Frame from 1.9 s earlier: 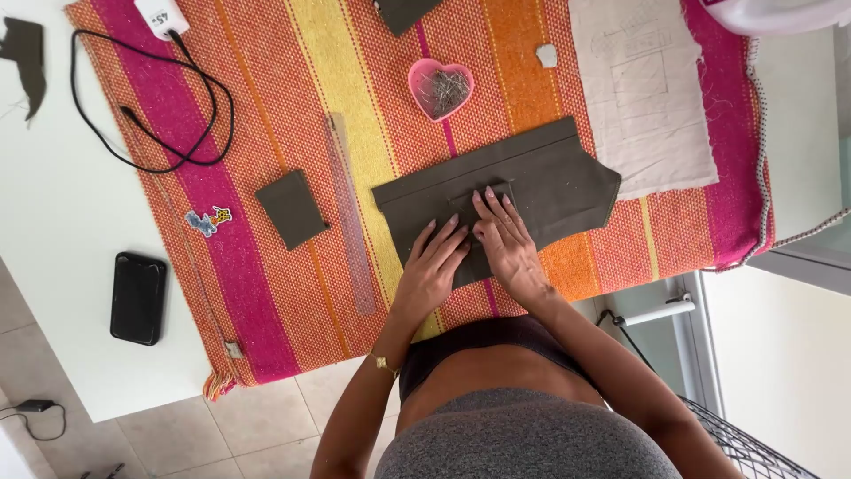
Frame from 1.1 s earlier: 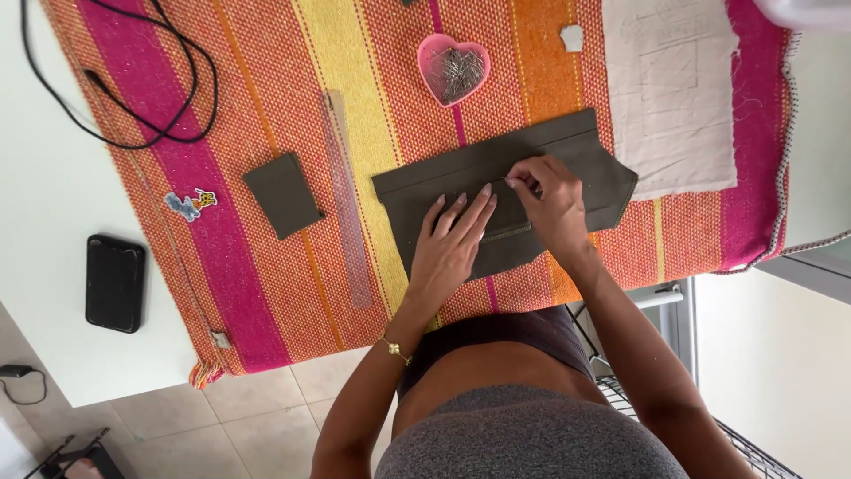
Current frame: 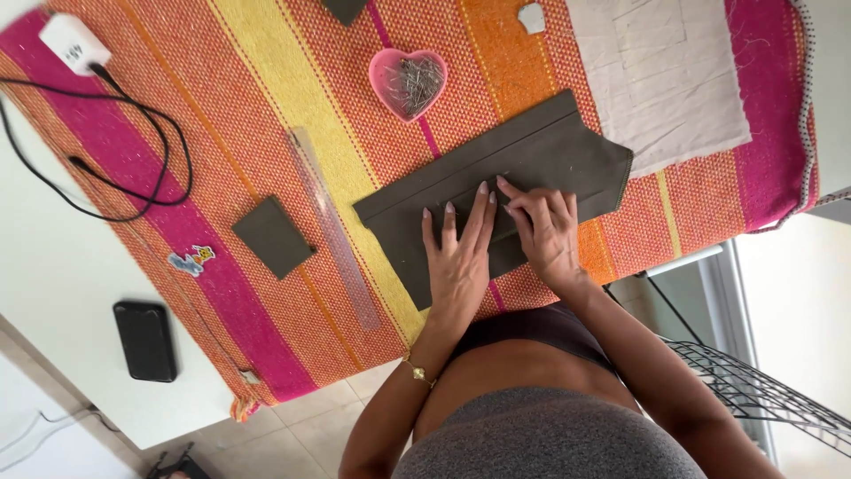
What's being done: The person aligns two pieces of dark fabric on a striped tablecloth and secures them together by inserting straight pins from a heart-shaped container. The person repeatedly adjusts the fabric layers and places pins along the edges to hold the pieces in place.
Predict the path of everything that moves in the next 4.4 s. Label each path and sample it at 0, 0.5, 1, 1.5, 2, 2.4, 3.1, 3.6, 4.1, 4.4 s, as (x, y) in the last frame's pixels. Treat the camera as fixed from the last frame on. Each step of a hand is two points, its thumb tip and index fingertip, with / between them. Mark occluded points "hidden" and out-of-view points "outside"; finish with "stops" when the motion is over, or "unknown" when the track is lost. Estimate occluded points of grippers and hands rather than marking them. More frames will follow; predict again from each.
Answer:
left hand: (470, 231)/(491, 196) (488, 163)/(465, 140) (480, 185)/(458, 175) (481, 192)/(459, 164) (476, 187)/(465, 165) (477, 187)/(459, 158) (479, 189)/(463, 168) (470, 185)/(454, 169) (480, 190)/(470, 171) (499, 202)/(489, 180)

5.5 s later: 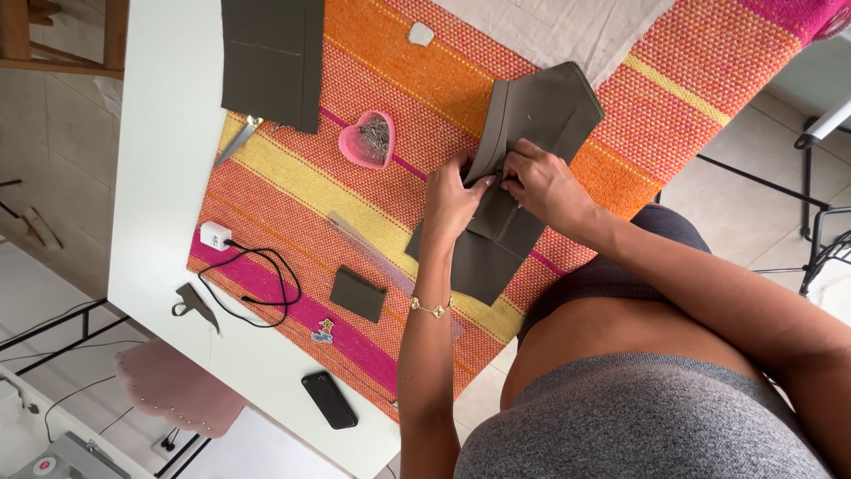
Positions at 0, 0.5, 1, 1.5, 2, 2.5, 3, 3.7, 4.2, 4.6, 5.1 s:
silver straight pin: hidden hidden hidden hidden (448, 86) hidden hidden (484, 196) stops
left hand: (492, 177)/(481, 164) (493, 177)/(483, 162) (464, 171)/(449, 144) (521, 201)/(487, 168) (552, 216)/(494, 182) (436, 183)/(412, 165) (459, 190)/(444, 180) (451, 189)/(439, 178) (461, 197)/(454, 182) stops
right hand: (508, 184)/(509, 176) (509, 189)/(510, 176) (508, 189)/(506, 169) (513, 146)/(499, 126) (455, 87)/(455, 79) (477, 140)/(474, 139) (488, 203)/(487, 199) stops

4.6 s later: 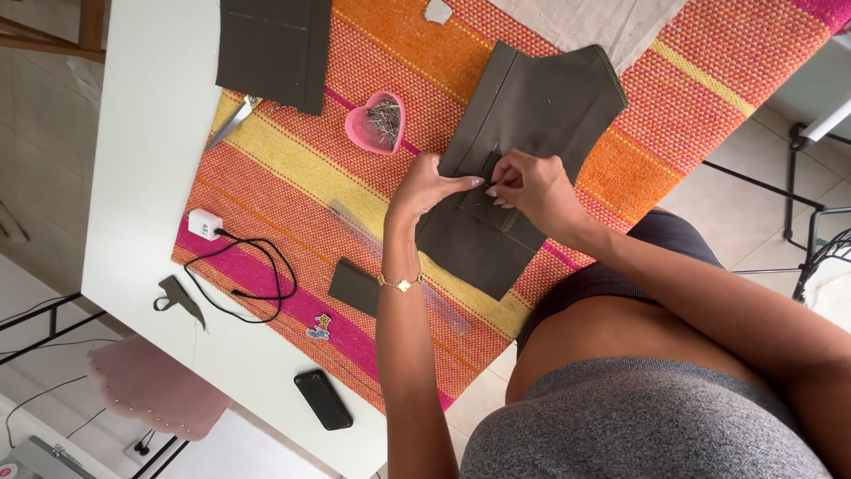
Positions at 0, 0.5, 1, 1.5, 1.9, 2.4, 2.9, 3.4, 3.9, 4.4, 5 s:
large dark olive fabric panel: (515, 169) (512, 170) (512, 169) (508, 160) (508, 160) (508, 160) (507, 169) (478, 129) (516, 193) (510, 187) (516, 182)
small dark olive fabric pocket: (493, 193) (491, 194) (492, 192) (498, 189) (498, 189) (498, 189) (505, 186) (503, 166) (506, 192) (515, 189) (518, 186)
silver straight pin: (489, 185) (490, 191) (485, 192) hidden hidden hidden hidden hidden hidden (535, 192) (535, 192)
left hand: (464, 185)/(456, 172) (469, 184)/(460, 169) (468, 184)/(457, 170) (515, 197)/(487, 163) (494, 205)/(466, 171) (518, 231)/(498, 201) (451, 164)/(424, 152) (446, 162)/(457, 153) (545, 282)/(570, 248) (500, 239)/(461, 225) (499, 200)/(478, 199)
right hand: (496, 194)/(495, 184) (496, 193)/(498, 189) (495, 192)/(495, 188) (508, 167)/(476, 151) (501, 186)/(468, 154) (495, 192)/(464, 159) (592, 85)/(613, 30) (547, 96)/(550, 61) (464, 134)/(434, 129) (515, 109)/(503, 109) (521, 164)/(511, 152)

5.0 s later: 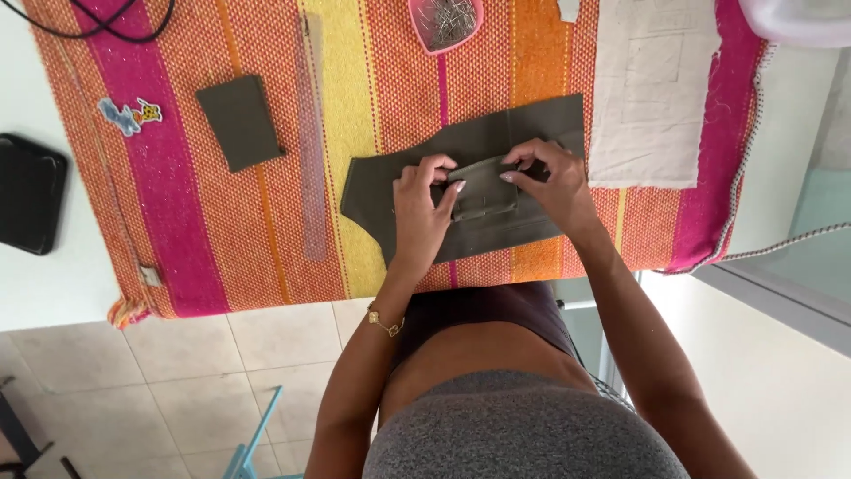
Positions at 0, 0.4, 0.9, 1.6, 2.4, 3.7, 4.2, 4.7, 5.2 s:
left hand: (465, 184)/(454, 167) (461, 183)/(463, 166) (455, 172)/(449, 180) (487, 205)/(503, 174) (493, 202)/(484, 165) (495, 206)/(507, 183) (464, 211)/(459, 185) (450, 187)/(442, 170) (457, 175)/(444, 172)
right hand: (502, 176)/(509, 161) (506, 169)/(512, 158) (510, 161)/(518, 163) (512, 171)/(520, 157) (511, 166)/(520, 164) (511, 184)/(506, 169) (506, 200)/(509, 171) stops

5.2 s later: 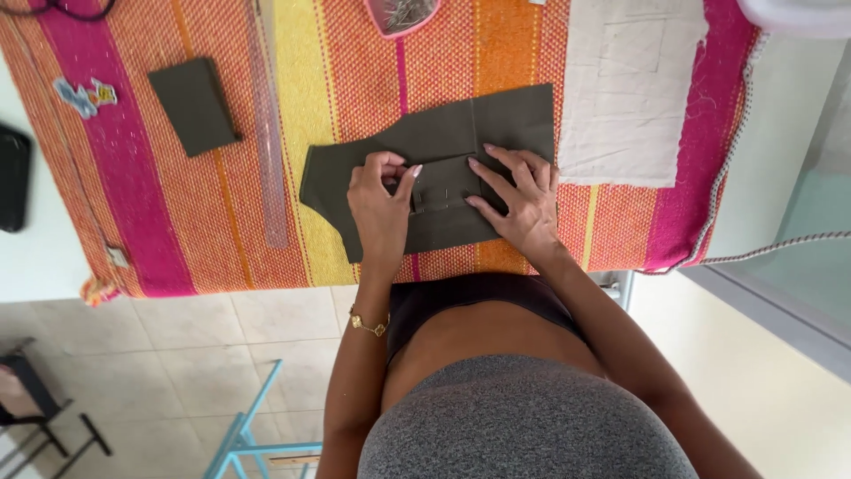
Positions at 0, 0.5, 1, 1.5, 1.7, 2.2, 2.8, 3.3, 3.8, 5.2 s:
left hand: (414, 166)/(400, 163) (412, 165)/(407, 168) (453, 190)/(463, 164) (461, 193)/(469, 163) (461, 193)/(465, 160) (459, 187)/(458, 152) (444, 192)/(444, 161) (408, 195)/(395, 167) (371, 245)/(363, 225) (462, 190)/(465, 166)
right hand: (465, 197)/(470, 165) (468, 194)/(472, 163) (481, 189)/(481, 157) (492, 164)/(488, 156) (492, 164)/(488, 157) (490, 168)/(486, 160) (477, 183)/(475, 157) (477, 196)/(476, 157) (481, 196)/(477, 157) (481, 201)/(480, 151)

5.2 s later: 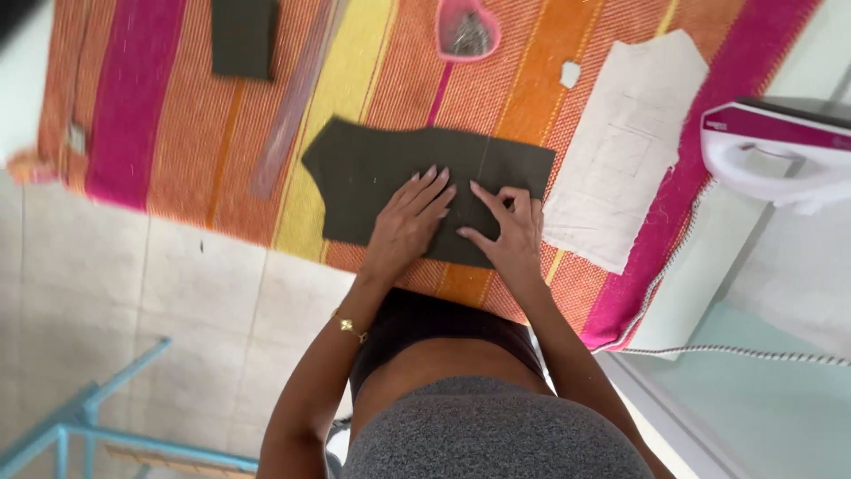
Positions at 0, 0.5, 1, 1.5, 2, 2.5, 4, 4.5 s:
large dark olive fabric panel: (428, 192) (428, 192) (428, 192) (428, 192) (449, 201) (450, 203) stops
silver straight pin: hidden hidden (459, 183) (425, 183) (419, 179) (418, 187) (414, 194) (413, 203)
left hand: (451, 210)/(461, 189) (431, 209)/(452, 194) (423, 201)/(446, 188) (414, 140)/(406, 121) (418, 182)/(380, 155) (407, 175)/(378, 157) (409, 183)/(383, 171) (404, 191)/(383, 180)
right hand: (460, 228)/(475, 184) (504, 97)/(519, 91) (467, 185)/(473, 178) (426, 187)/(427, 183) (424, 182)/(422, 180) (421, 197)/(425, 193) (415, 202)/(420, 197) (417, 203)/(422, 202)

